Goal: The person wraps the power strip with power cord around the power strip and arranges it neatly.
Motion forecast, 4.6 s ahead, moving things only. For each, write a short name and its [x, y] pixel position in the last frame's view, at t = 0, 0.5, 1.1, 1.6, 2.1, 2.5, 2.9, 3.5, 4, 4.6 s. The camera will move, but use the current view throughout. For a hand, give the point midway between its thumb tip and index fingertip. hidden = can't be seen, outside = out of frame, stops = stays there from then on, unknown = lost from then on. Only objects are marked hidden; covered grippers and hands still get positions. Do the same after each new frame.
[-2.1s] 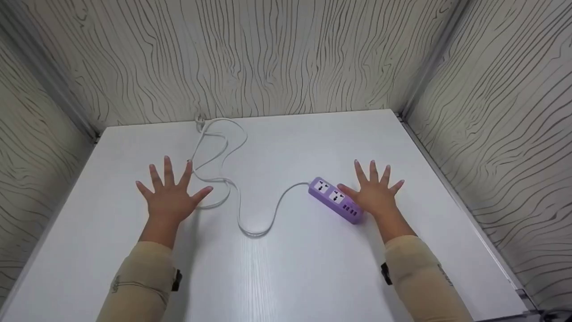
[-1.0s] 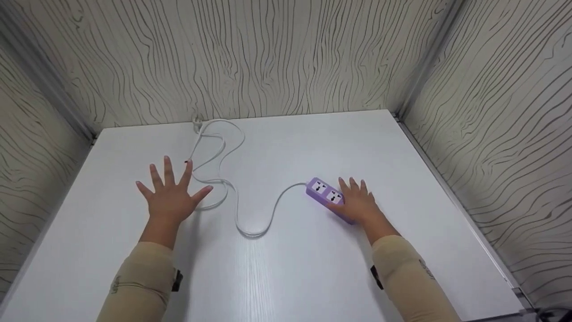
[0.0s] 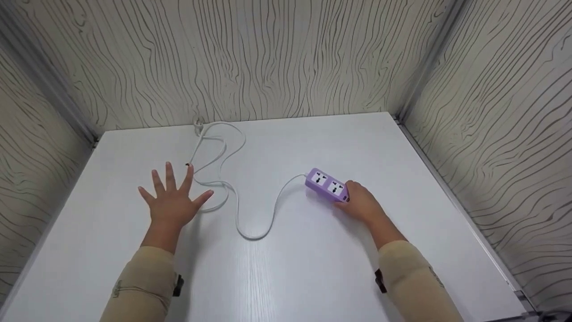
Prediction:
purple power strip with white cord: [333, 188] [330, 178] [322, 175] [316, 175] [310, 177] [300, 179] [301, 180] [309, 175] [310, 174] [300, 180]
left hand: [209, 188] [209, 189] [237, 188] [261, 187] [270, 194] [277, 202] [284, 216] [296, 232] [295, 236] [293, 210]
right hand: [345, 203] [344, 195] [335, 192] [330, 193] [323, 195] [315, 199] [316, 197] [323, 194] [325, 193] [320, 190]

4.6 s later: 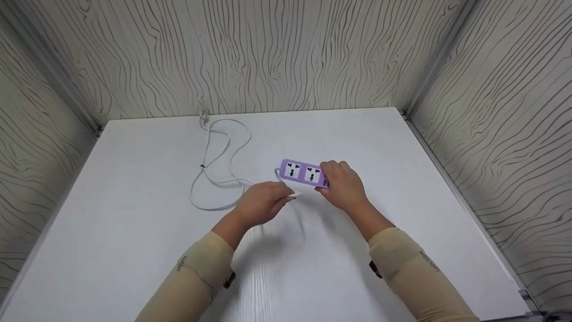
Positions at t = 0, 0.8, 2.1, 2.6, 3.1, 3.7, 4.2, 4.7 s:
purple power strip with white cord: [307, 174] [299, 192] [297, 170] [304, 159] [314, 155] [323, 152] [329, 149] [331, 155]
left hand: [300, 204] [282, 169] [285, 194] [283, 202] [278, 208] [271, 215] [266, 221] [266, 212]
right hand: [326, 185] [314, 201] [313, 186] [320, 177] [330, 173] [339, 169] [344, 168] [348, 173]

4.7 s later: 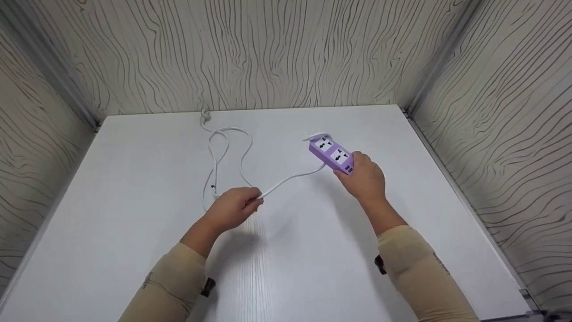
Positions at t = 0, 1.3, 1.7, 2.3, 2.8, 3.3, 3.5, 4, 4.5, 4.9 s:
purple power strip with white cord: [334, 154] [316, 184] [311, 194] [306, 199] [300, 193] [299, 179] [297, 174] [296, 159] [291, 158] [295, 156]
left hand: [269, 211] [281, 174] [276, 163] [275, 161] [278, 172] [281, 178] [278, 181] [285, 177] [296, 190] [291, 189]
right hand: [351, 172] [335, 193] [330, 201] [321, 205] [315, 200] [314, 191] [314, 186] [313, 174] [308, 173] [313, 170]

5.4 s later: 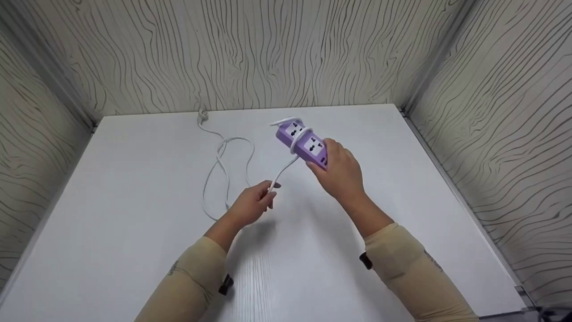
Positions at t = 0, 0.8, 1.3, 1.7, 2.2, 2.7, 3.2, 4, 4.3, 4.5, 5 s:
purple power strip with white cord: [306, 143] [313, 145] [313, 148] [311, 152] [310, 156] [313, 162] [312, 158] [326, 148] [335, 144] [336, 145] [329, 154]
left hand: [286, 199] [277, 211] [279, 210] [282, 205] [285, 206] [287, 207] [288, 207] [284, 221] [283, 220] [281, 214] [283, 204]
right hand: [323, 160] [330, 160] [330, 163] [328, 168] [326, 167] [327, 172] [326, 168] [339, 160] [348, 157] [351, 159] [346, 170]

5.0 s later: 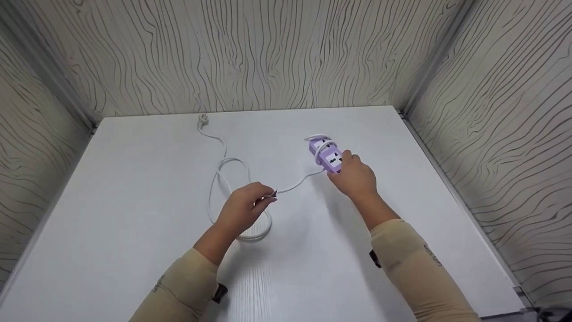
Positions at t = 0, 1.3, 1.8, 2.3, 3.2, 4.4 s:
purple power strip with white cord: [328, 156] [298, 198] [296, 210] [294, 211] [293, 203] [294, 186]
left hand: [281, 205] [279, 166] [277, 162] [274, 166] [277, 182] [254, 173]
right hand: [344, 172] [315, 210] [312, 217] [309, 216] [308, 211] [306, 198]

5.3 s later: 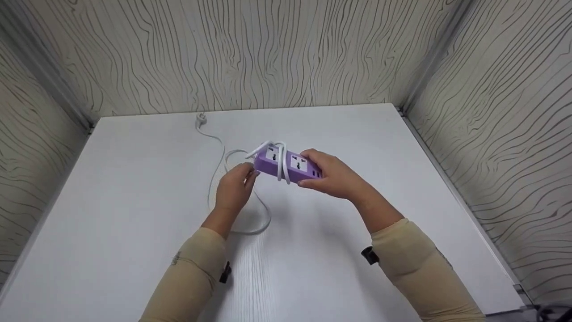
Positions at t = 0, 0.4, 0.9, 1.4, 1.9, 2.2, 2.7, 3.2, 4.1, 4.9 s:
purple power strip with white cord: [290, 165] [287, 164] [285, 167] [287, 155] [300, 139] [302, 137] [316, 134] [326, 131] [331, 131] [313, 158]
left hand: [263, 179] [269, 182] [271, 183] [273, 186] [273, 192] [279, 199] [276, 207] [267, 200] [276, 216] [279, 198]
right hand: [304, 180] [301, 176] [297, 180] [302, 169] [314, 156] [318, 154] [331, 152] [341, 149] [343, 150] [331, 172]

